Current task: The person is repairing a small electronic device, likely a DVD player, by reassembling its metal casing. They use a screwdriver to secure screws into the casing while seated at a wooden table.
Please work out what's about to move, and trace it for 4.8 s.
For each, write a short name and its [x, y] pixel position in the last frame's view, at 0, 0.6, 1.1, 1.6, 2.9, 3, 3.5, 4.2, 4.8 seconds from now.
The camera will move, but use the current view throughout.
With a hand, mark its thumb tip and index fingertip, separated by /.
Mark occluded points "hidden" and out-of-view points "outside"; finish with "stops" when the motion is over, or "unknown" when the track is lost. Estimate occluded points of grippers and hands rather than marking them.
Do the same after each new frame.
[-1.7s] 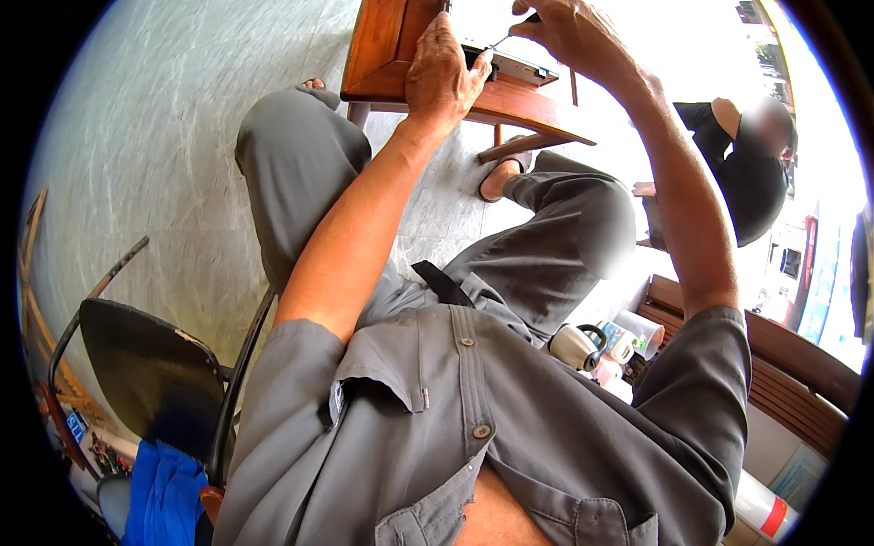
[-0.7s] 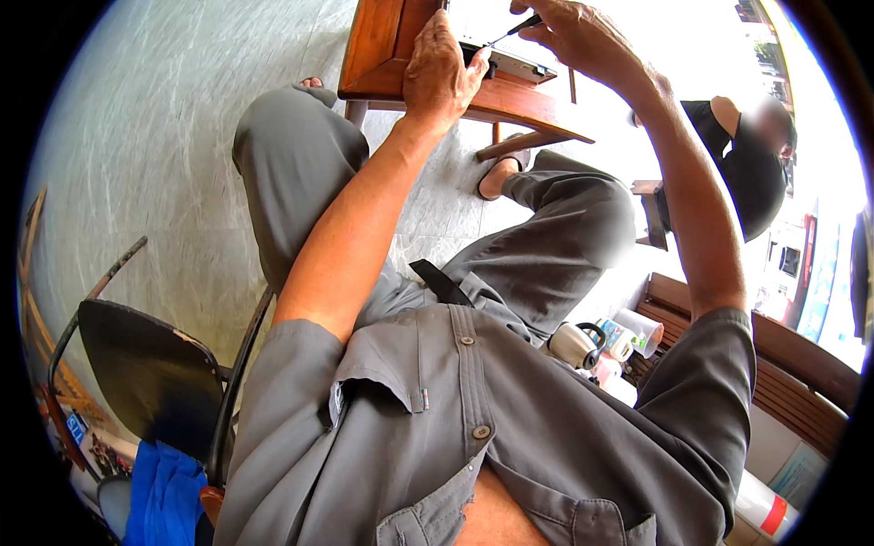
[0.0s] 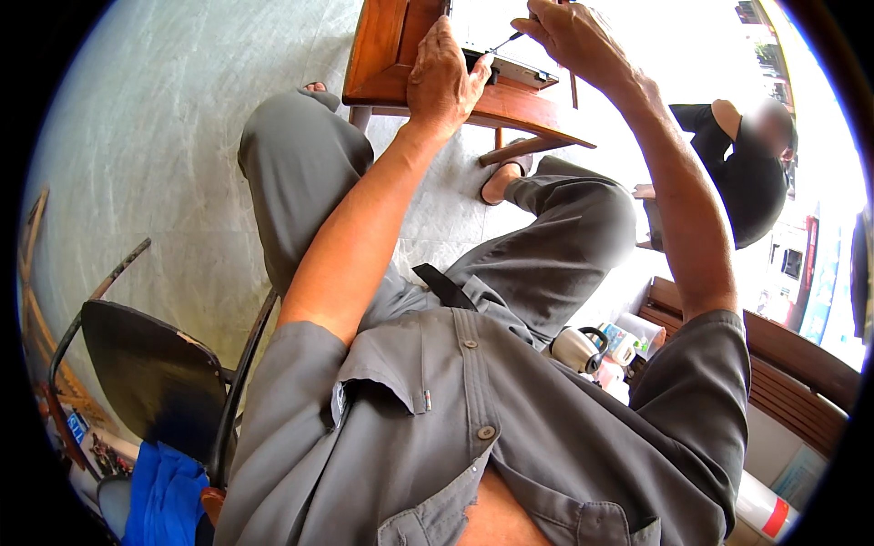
right hand: [527, 28]/[540, 22] [520, 28]/[540, 21] [524, 28]/[536, 19] [524, 34]/[539, 26] [520, 37]/[536, 29] [524, 34]/[542, 29] [531, 29]/[534, 28] [525, 35]/[523, 30] [522, 29]/[526, 23]

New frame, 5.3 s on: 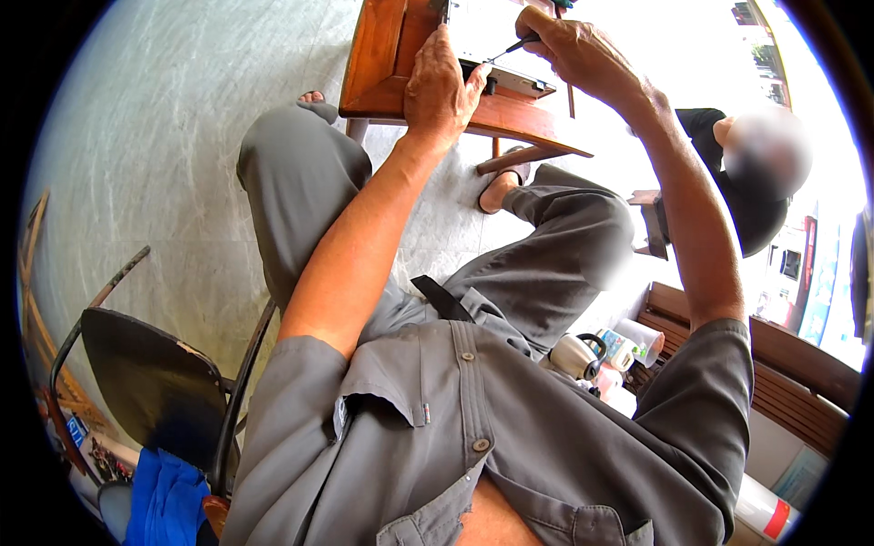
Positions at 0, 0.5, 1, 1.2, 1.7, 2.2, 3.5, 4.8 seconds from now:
black precision screwdriver: [519, 45] [518, 46] [516, 47] [518, 44] [513, 47] [516, 47] [501, 39] [513, 45]
right hand: [522, 43]/[536, 37] [533, 42]/[545, 32] [523, 41]/[537, 32] [516, 41]/[534, 39] [526, 43]/[536, 34] [521, 44]/[539, 38] [506, 37]/[508, 14] [518, 44]/[531, 35]

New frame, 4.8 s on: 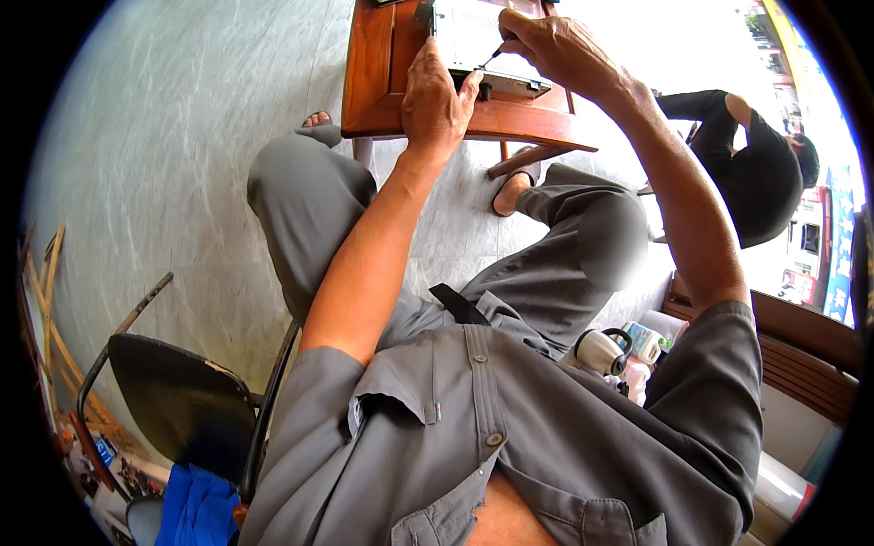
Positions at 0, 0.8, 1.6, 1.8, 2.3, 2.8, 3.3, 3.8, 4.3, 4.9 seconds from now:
left hand: [482, 75]/[435, 39] [484, 74]/[434, 38] [482, 75]/[458, 41] [483, 76]/[457, 41] [481, 75]/[456, 41] [480, 75]/[457, 39] [473, 62]/[453, 40] [446, 51]/[438, 37] [451, 55]/[435, 45] [452, 57]/[437, 49]

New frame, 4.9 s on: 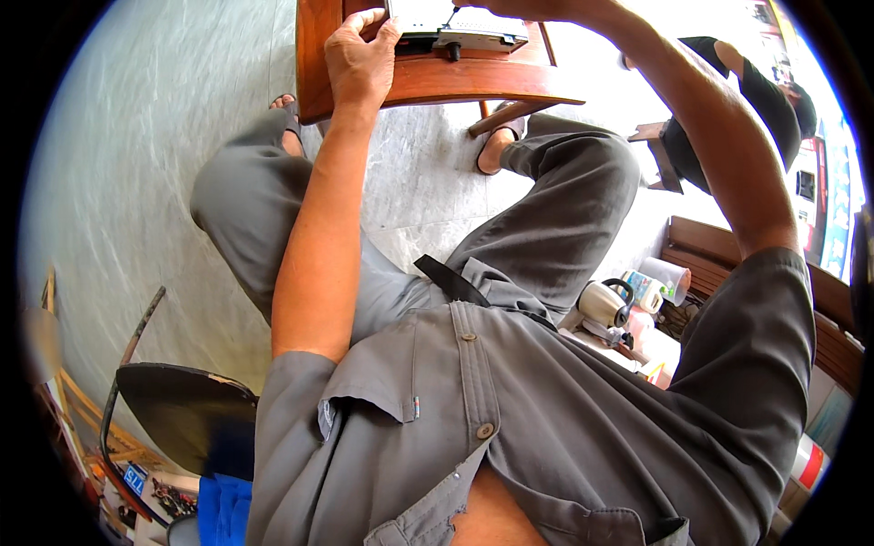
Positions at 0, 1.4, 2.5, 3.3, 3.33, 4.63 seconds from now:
black precision screwdriver: [455, 11] outside outside outside outside outside
left hand: [395, 20]/[379, 14] [431, 20]/outside outside outside outside outside
right hand: outside [584, 1]/[578, 4] outside outside outside outside

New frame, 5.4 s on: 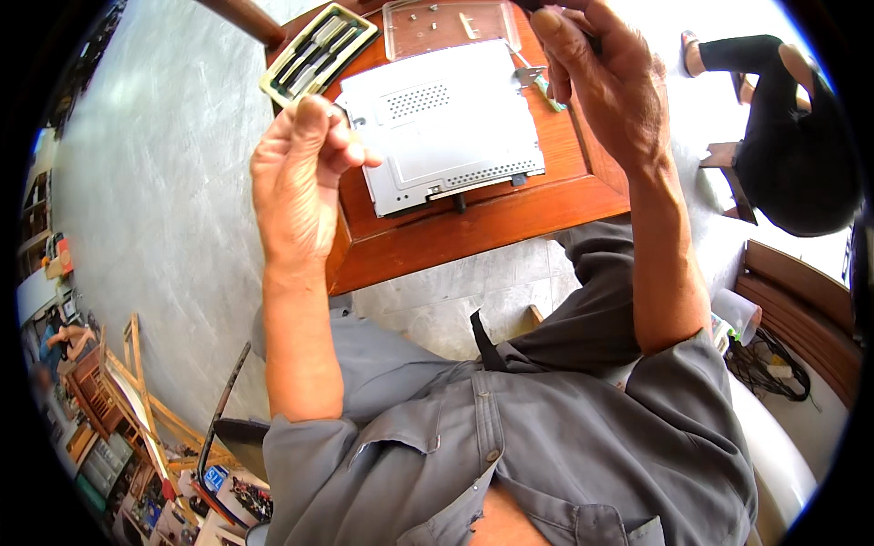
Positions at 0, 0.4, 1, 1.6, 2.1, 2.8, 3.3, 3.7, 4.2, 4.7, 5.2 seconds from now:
black precision screwdriver: [539, 8] [433, 94] [430, 100] [435, 100] [433, 99] [424, 66] [358, 100] hidden hidden hidden hidden
left hand: [312, 107]/[335, 115] [323, 98]/[355, 102] [319, 99]/[353, 100] [326, 98]/[357, 102] [340, 99]/[361, 104] [359, 105]/[364, 97] [364, 97]/[362, 93] [367, 104]/[359, 100] [357, 105]/[349, 111] [351, 108]/[346, 126] [351, 108]/[346, 126]
right hand: [535, 11]/[526, 11] [452, 114]/[438, 82] [450, 119]/[439, 88] [455, 118]/[444, 90] [462, 113]/[442, 91] [429, 53]/[452, 41] [370, 20]/[383, 25] [337, 41]/[374, 35] [319, 61]/[352, 48] [313, 61]/[344, 49] [315, 57]/[345, 43]

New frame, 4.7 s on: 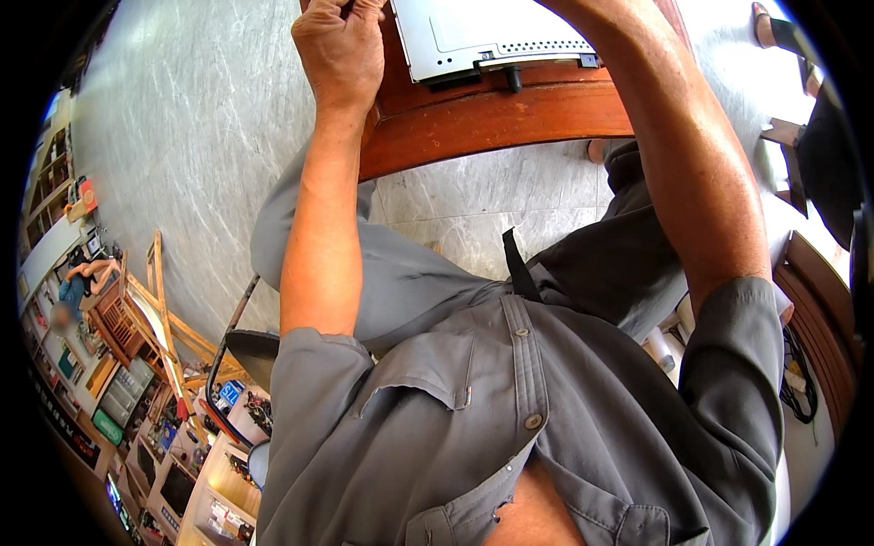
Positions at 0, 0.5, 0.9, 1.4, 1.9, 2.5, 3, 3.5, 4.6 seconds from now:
left hand: outside/[376, 4] outside/[376, 3] outside outside outside outside outside outside outside

